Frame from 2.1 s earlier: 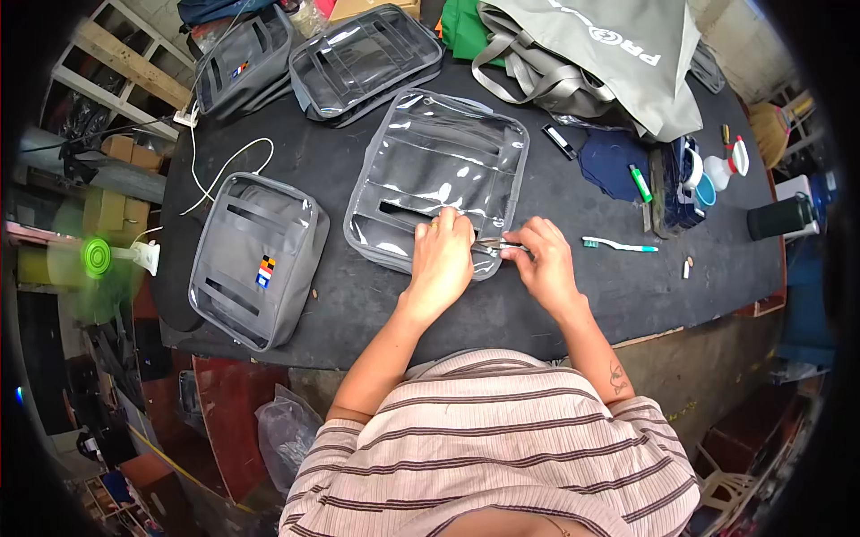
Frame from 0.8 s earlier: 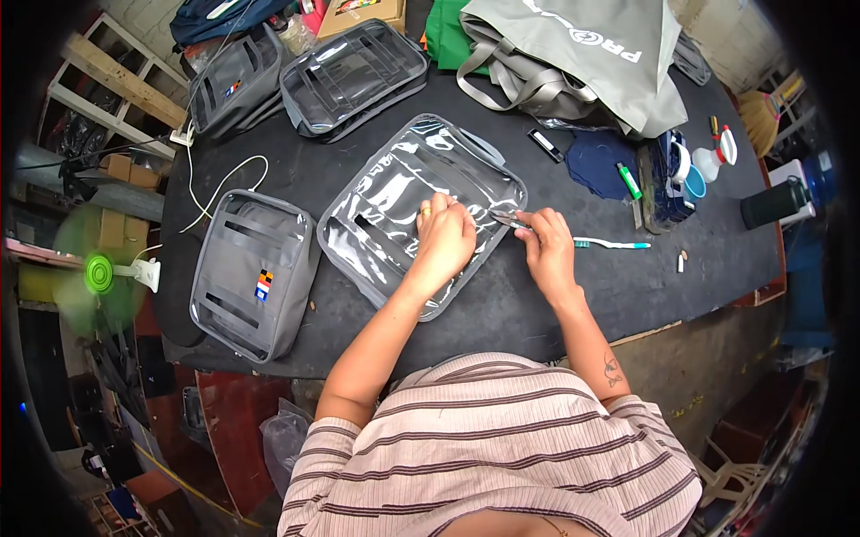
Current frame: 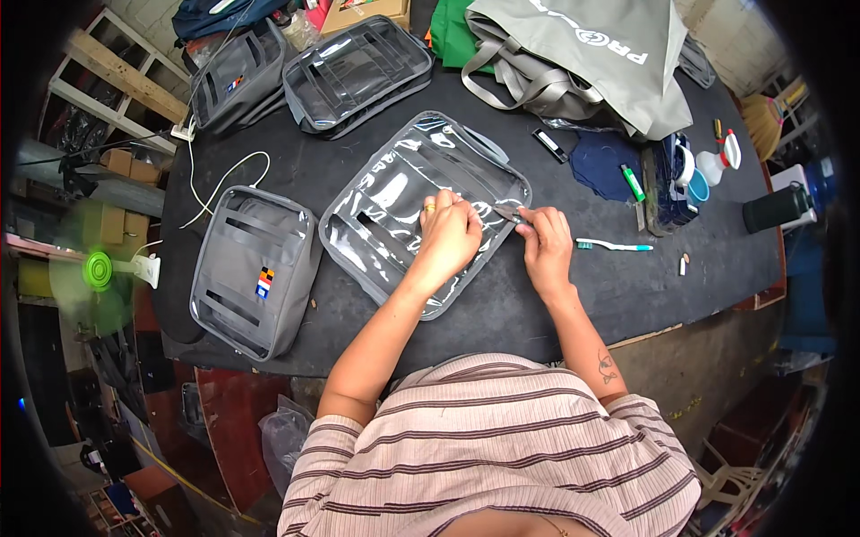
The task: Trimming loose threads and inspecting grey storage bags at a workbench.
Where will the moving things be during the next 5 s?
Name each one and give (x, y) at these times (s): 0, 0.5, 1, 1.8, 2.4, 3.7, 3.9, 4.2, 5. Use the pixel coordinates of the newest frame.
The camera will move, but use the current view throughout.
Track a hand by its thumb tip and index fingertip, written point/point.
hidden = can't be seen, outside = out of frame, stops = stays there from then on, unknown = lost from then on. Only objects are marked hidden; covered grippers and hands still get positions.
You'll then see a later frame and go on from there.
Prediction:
green-handled thread snips: (512, 216) (513, 214) (463, 277) (527, 218) (516, 215) (536, 244) (531, 223) (527, 218) (515, 231)
left hand: (473, 222)/(470, 222) (456, 223)/(458, 222) (433, 244)/(428, 250) (478, 211)/(477, 205) (482, 202)/(479, 203) (462, 243)/(481, 216) (463, 243)/(472, 233) (496, 236)/(492, 235) (480, 232)/(478, 215)
right hand: (522, 226)/(523, 214) (525, 223)/(524, 214) (477, 282)/(473, 264) (511, 217)/(529, 200) (520, 224)/(529, 209) (528, 232)/(529, 232) (508, 228)/(520, 226) (504, 226)/(519, 219) (518, 243)/(523, 224)

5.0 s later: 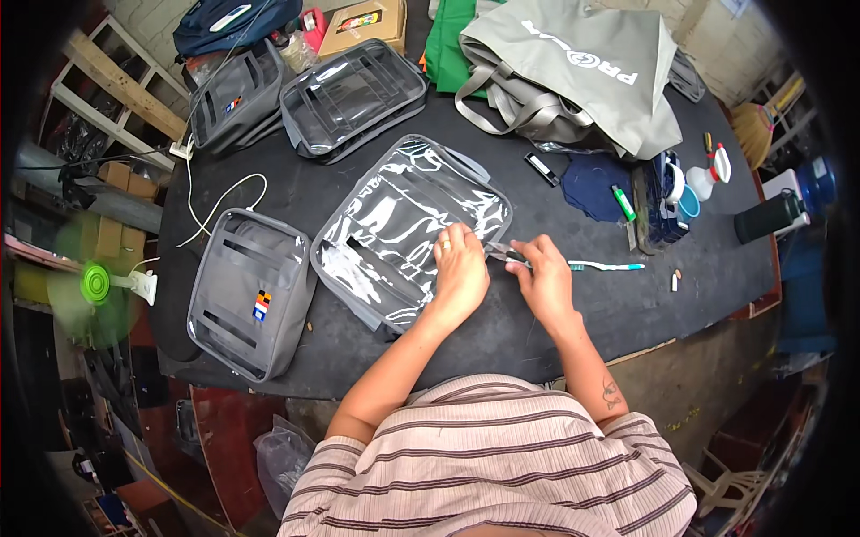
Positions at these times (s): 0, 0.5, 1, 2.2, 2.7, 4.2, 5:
green-handled thread snips: (508, 255) (501, 250) (499, 252) (512, 235) (512, 237) (538, 260) (501, 262)
left hand: (474, 256)/(472, 239) (476, 253)/(471, 234) (474, 248)/(473, 241) (481, 242)/(482, 234) (487, 249)/(484, 248) (401, 237)/(417, 210) (424, 293)/(439, 282)
right hand: (511, 267)/(516, 247) (509, 259)/(513, 245) (507, 261)/(512, 252) (494, 243)/(508, 231) (496, 245)/(511, 232) (512, 263)/(530, 259) (473, 277)/(488, 272)

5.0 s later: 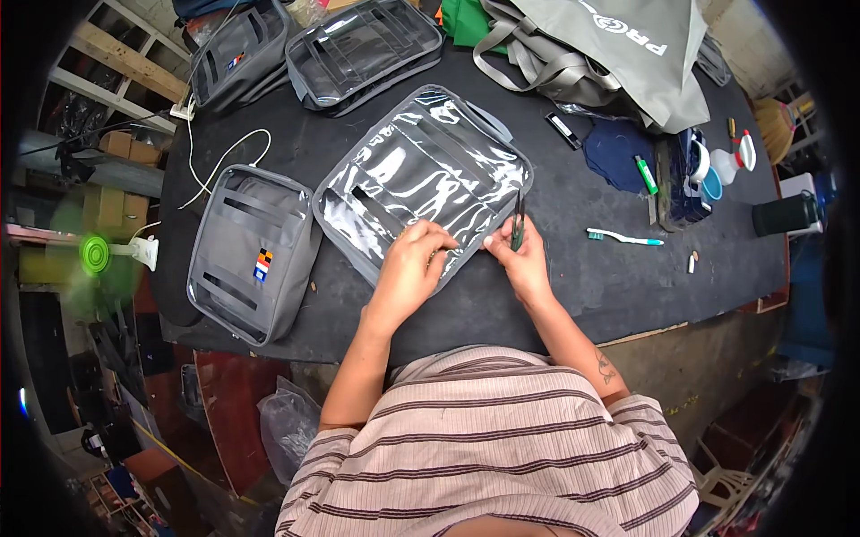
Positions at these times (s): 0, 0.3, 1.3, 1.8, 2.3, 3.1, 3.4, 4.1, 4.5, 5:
grey storage bag with clear panel: (423, 188) (425, 186) (421, 186) (469, 145) (426, 156) stops
green-handled thread snips: (517, 224) (502, 244) (524, 227) (526, 122) (460, 96) (424, 148) (426, 149) (431, 153) (422, 156) (419, 159)
left hand: (435, 253)/(451, 242) (448, 268)/(454, 259) (450, 281)/(447, 255) (417, 159)/(412, 141) (368, 163)/(369, 151) (377, 144)/(384, 155) (382, 149)/(378, 151) (377, 157)/(371, 156) stops
right hand: (487, 239)/(503, 233) (475, 249)/(488, 242) (508, 233)/(528, 216) (481, 155)/(525, 100) (453, 145)/(475, 84) (439, 159)/(440, 136) (440, 157)/(439, 138) (444, 162)/(447, 141) (437, 167)/(438, 142) (432, 170)/(431, 141)

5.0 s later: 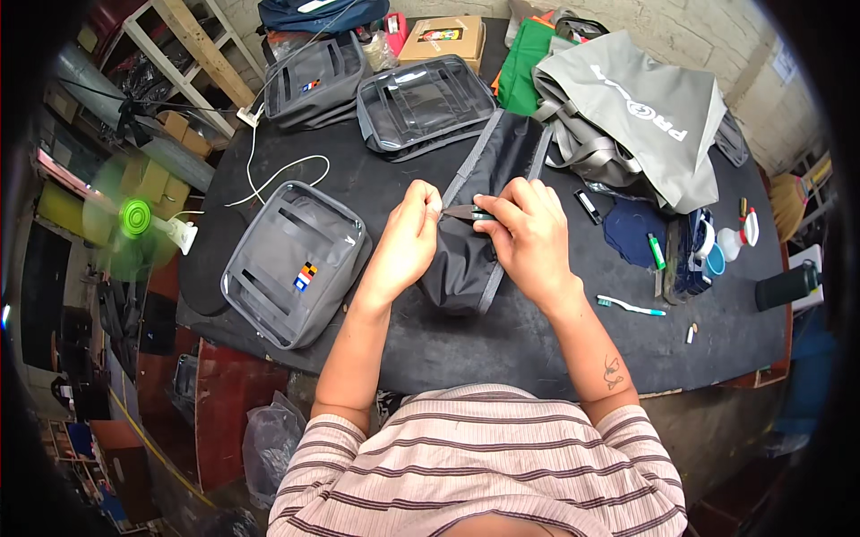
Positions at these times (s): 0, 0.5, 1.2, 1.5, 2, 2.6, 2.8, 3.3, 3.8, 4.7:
grey storage bag with clear panel: (481, 213) (482, 213) (483, 216) (490, 226) stops
green-handled thread snips: (472, 213) (554, 184) (562, 165) (530, 178) (525, 186) (519, 192) (517, 196) (560, 188) (557, 185) (524, 182)
left hand: (435, 202)/(432, 209) (483, 182)/(464, 160) (473, 159)/(467, 164) (473, 170)/(476, 183) (479, 170)/(473, 179) (476, 171)/(473, 178) (472, 170)/(470, 178) (483, 163)/(467, 144) (497, 155)/(493, 146) (468, 144)/(477, 159)
right hand: (480, 224)/(484, 200) (508, 202)/(546, 162) (524, 194)/(556, 156) (522, 193)/(530, 173) (520, 198)/(526, 179) (517, 204)/(523, 184) (518, 208)/(524, 188) (528, 206)/(555, 170) (527, 209)/(555, 171) (519, 195)/(524, 173)

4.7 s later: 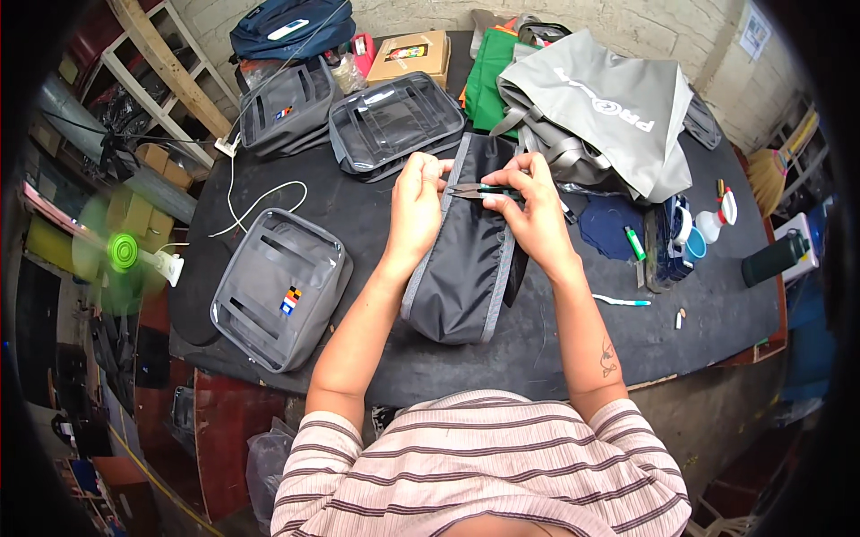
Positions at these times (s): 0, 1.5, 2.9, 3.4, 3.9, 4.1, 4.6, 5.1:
grey storage bag with clear panel: (464, 239) (500, 162) (495, 158) (524, 164) stops
green-handled thread snips: (480, 191) (578, 186) (542, 210) (599, 284) stops
black lighter: (568, 213) hidden hidden hidden hidden hidden hidden (616, 189)
left hand: (434, 158)/(444, 173) (489, 185)/(489, 129) (500, 184)/(491, 127) (521, 186)/(508, 139) (522, 204)/(518, 147) (528, 207)/(519, 147) (534, 216)/(528, 154) (539, 214)/(535, 155)
right hand: (487, 203)/(491, 182) (536, 196)/(552, 170) (522, 209)/(528, 194) (569, 298)/(577, 286) (620, 240)/(630, 230) (618, 231)/(629, 224) (556, 217)/(555, 209) (610, 191)/(608, 186)

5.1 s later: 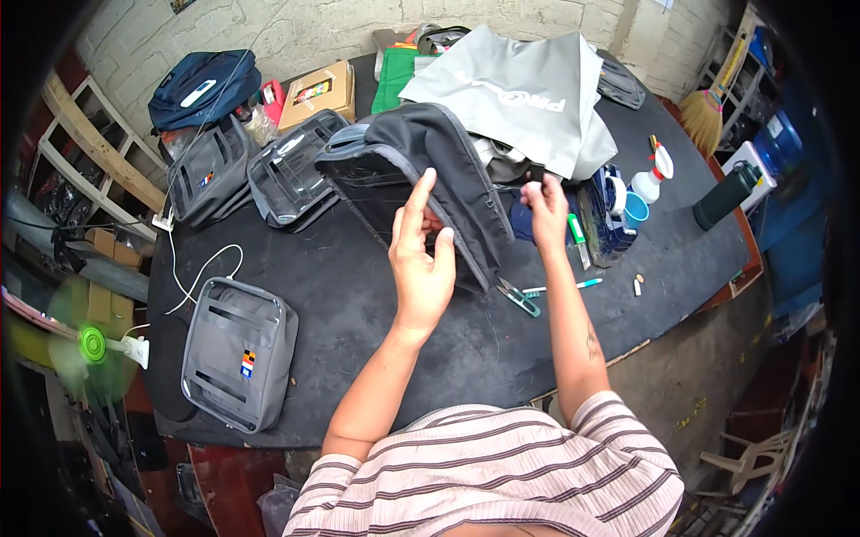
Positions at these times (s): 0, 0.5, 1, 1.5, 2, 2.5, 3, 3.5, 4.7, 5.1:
grey storage bag with clear panel: (422, 189) (422, 190) (417, 193) (413, 192) (413, 192) (411, 193) (419, 189) (414, 191) (389, 251) (396, 217)
black lighter: (535, 179) (526, 229) (497, 234) (507, 235) (492, 236) (496, 239) (488, 276) (481, 278) (533, 231) (536, 269)
left hand: (449, 231)/(428, 175) (464, 233)/(458, 173) (461, 233)/(455, 175) (457, 231)/(443, 171) (457, 233)/(449, 173) (460, 219)/(439, 174) (446, 210)/(425, 172) (438, 213)/(414, 173) (374, 243)/(365, 249) (366, 233)/(357, 213)
right hand: (529, 183)/(527, 178) (505, 238)/(499, 212) (478, 232)/(489, 223) (483, 228)/(499, 224) (470, 233)/(488, 224) (479, 238)/(488, 236) (476, 276)/(491, 267) (465, 281)/(484, 267) (517, 231)/(533, 215) (540, 287)/(542, 282)

